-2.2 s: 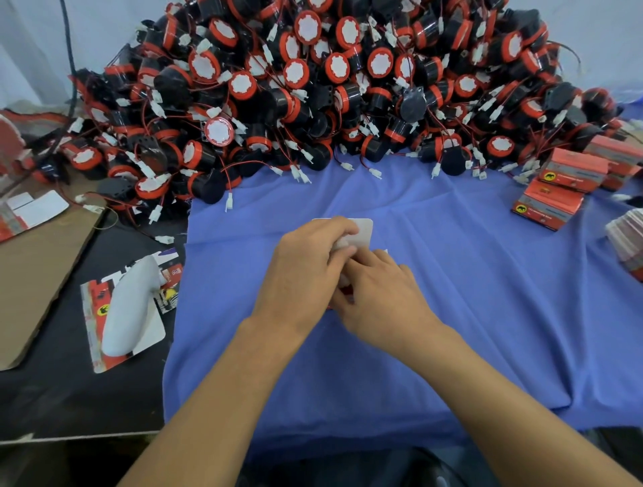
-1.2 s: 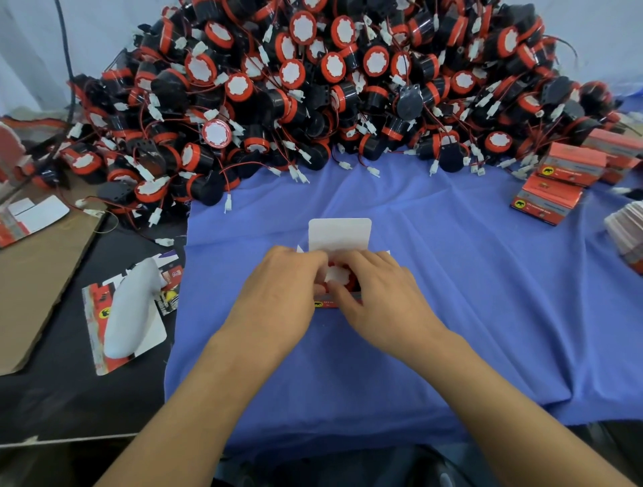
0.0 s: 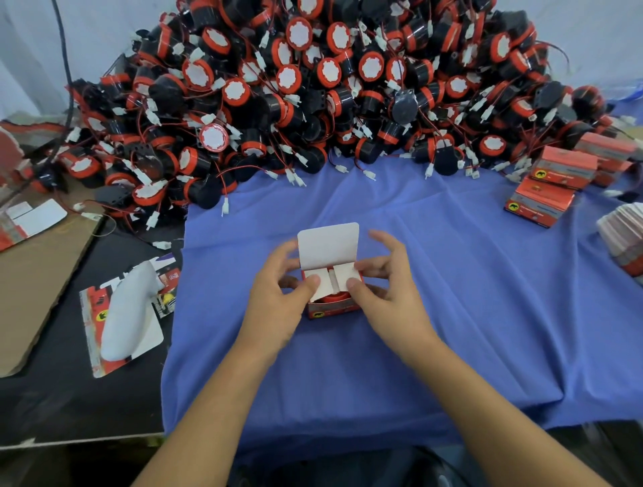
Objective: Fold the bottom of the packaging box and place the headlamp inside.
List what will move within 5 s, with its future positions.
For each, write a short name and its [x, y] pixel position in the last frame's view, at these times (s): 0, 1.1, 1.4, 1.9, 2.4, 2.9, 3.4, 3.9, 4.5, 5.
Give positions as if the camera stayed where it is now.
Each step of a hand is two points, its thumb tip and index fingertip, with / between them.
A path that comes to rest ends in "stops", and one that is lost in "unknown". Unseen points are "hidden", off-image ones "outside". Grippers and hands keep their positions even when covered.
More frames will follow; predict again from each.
red cardboard packaging box: [331, 285] [332, 289] [334, 291] [333, 289] [332, 289] [332, 288] [417, 230] [550, 181] stops
left hand: [314, 276]/[308, 243] [319, 294]/[327, 274] [313, 299]/[318, 275] [317, 297]/[321, 282] [306, 312]/[318, 283] [317, 309]/[321, 291] [387, 246]/[389, 221] [522, 213]/[520, 165] unknown
right hand: [352, 278]/[363, 239] [348, 290]/[341, 269] [354, 296]/[345, 268] [352, 293]/[344, 275] [355, 298]/[343, 278] [356, 302]/[347, 278] [437, 262]/[440, 228] [540, 216]/[561, 179] outside outside

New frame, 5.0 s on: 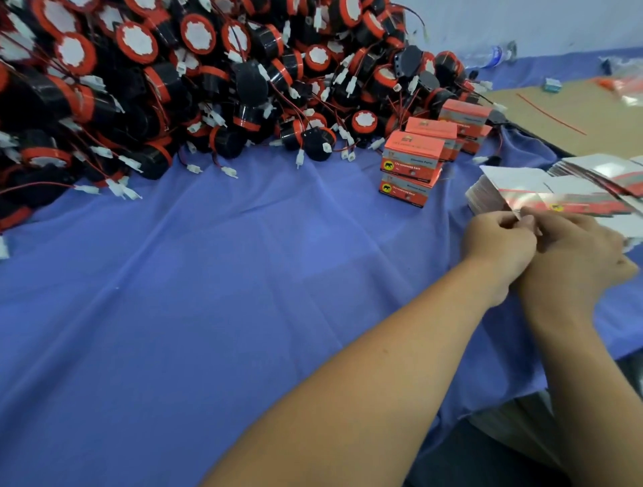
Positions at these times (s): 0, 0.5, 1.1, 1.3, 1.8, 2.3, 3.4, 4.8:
red cardboard packaging box: [558, 199] [475, 186] [161, 283] [116, 309] [117, 321] [117, 327] [95, 379] [90, 413]
right hand: [532, 229]/[525, 218] [469, 251]/[470, 211] [235, 311]/[219, 266] [205, 336]/[189, 298] [208, 335]/[192, 293] [164, 356]/[155, 295] [130, 344]/[131, 271] [117, 395]/[81, 368]

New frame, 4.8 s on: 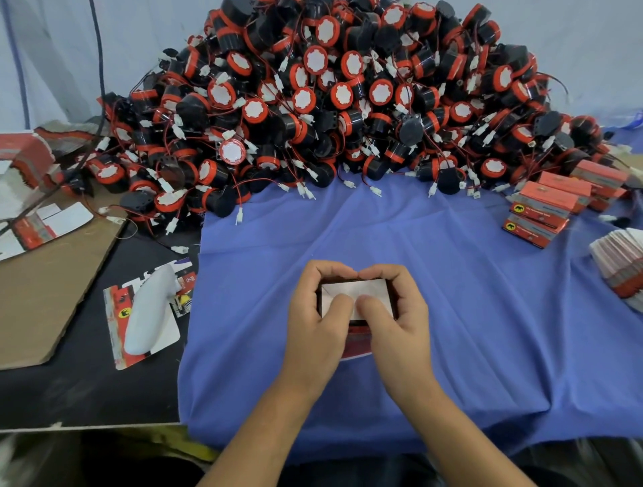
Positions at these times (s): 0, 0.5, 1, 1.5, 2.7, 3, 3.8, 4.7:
red cardboard packaging box: [357, 309] [367, 306] [364, 319] [366, 321] [370, 326] [350, 302] [356, 296] [356, 296]
left hand: [343, 303]/[351, 276] [355, 279]/[363, 257] [374, 303]/[386, 283] [356, 323]/[385, 287] [360, 284]/[375, 275] [334, 273]/[357, 280] [292, 278]/[303, 241] [330, 193]/[327, 171]
right hand: [366, 305]/[360, 284] [386, 281]/[374, 276] [387, 276]/[369, 287] [366, 308]/[351, 285] [395, 291]/[372, 282] [369, 298]/[358, 273] [407, 288]/[398, 254] [338, 192]/[335, 166]

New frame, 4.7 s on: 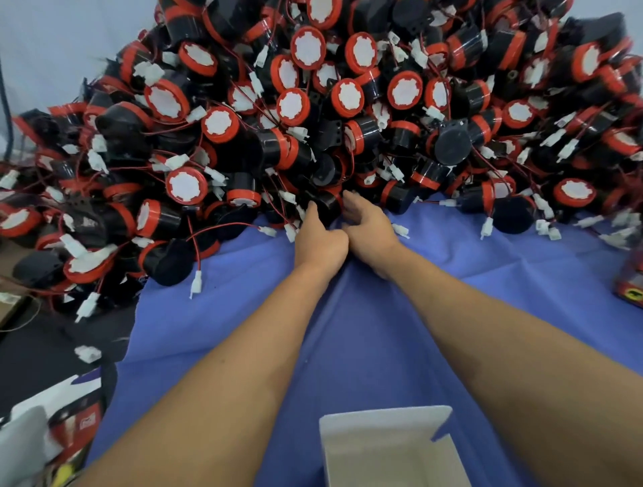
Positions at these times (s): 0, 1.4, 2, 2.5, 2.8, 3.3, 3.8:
red cardboard packaging box: [392, 457] [392, 457] [388, 453] [400, 465] [392, 465] [376, 444] [367, 433]
red and black headlamp: [325, 208] outside outside outside outside outside hidden
left hand: [335, 238]/[330, 205] outside/[426, 428] outside/[387, 444] outside outside outside outside
right hand: [347, 234]/[342, 197] [506, 364]/[505, 364] [469, 473]/[463, 455] [469, 466]/[544, 436] outside [386, 458]/[382, 450] [367, 454]/[361, 457]

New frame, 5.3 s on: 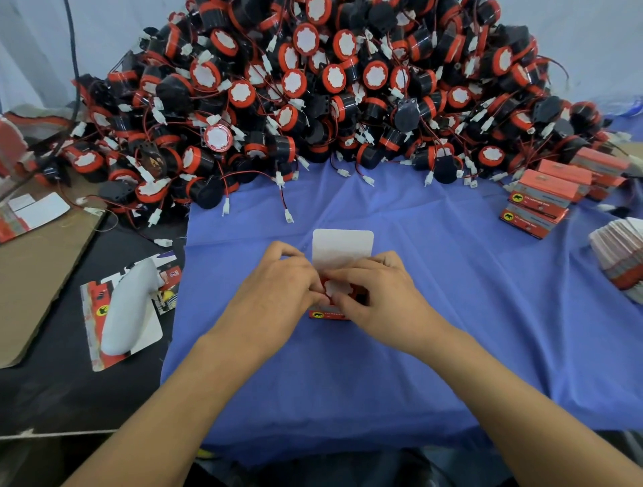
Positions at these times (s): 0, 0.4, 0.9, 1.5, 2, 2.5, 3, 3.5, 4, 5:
red cardboard packaging box: [338, 288] [339, 289] [334, 293] [343, 299] [345, 304] [342, 301] [343, 295] [341, 297] [339, 295] [345, 289]
red and black headlamp: [337, 289] [338, 289] [333, 291] [342, 297] [344, 309] hidden hidden hidden hidden hidden
left hand: [332, 295]/[321, 300] [321, 291]/[315, 298] [286, 268]/[295, 259] [318, 286]/[312, 265] [317, 293]/[331, 282] [321, 314]/[333, 286] [334, 303]/[335, 277] [330, 291]/[335, 274] [330, 306]/[330, 305] [330, 293]/[317, 288]
right hand: [335, 288]/[319, 277] [333, 288]/[323, 280] [381, 276]/[365, 268] [365, 279]/[364, 256] [375, 286]/[355, 276] [370, 307]/[351, 280] [358, 303]/[345, 273] [354, 292]/[345, 275] [351, 300]/[345, 289] [357, 294]/[363, 267]

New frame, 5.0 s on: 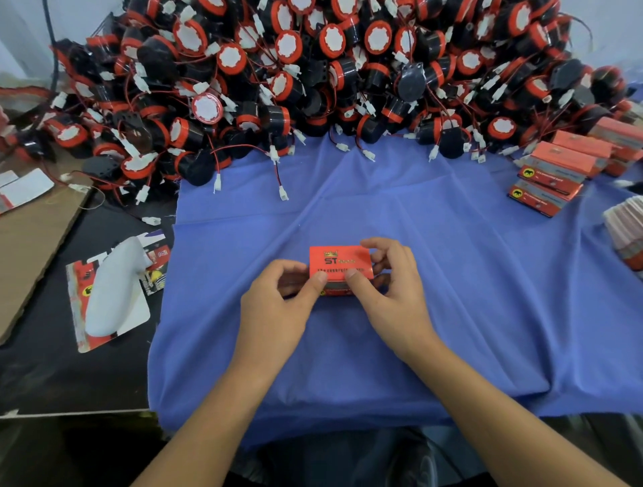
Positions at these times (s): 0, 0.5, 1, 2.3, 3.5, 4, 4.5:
red cardboard packaging box: [340, 269] [417, 210] [546, 194] [519, 190] stops
red cardboard packaging box: hidden hidden outside outside [444, 207] [322, 217] [312, 215]
left hand: [323, 274]/[310, 268] [394, 243]/[396, 209] [506, 219]/[529, 201] unknown
right hand: [352, 274]/[358, 246] [418, 256]/[435, 206] [532, 220]/[552, 191] outside [468, 235]/[476, 204] [324, 226]/[376, 179] [322, 231]/[356, 190]

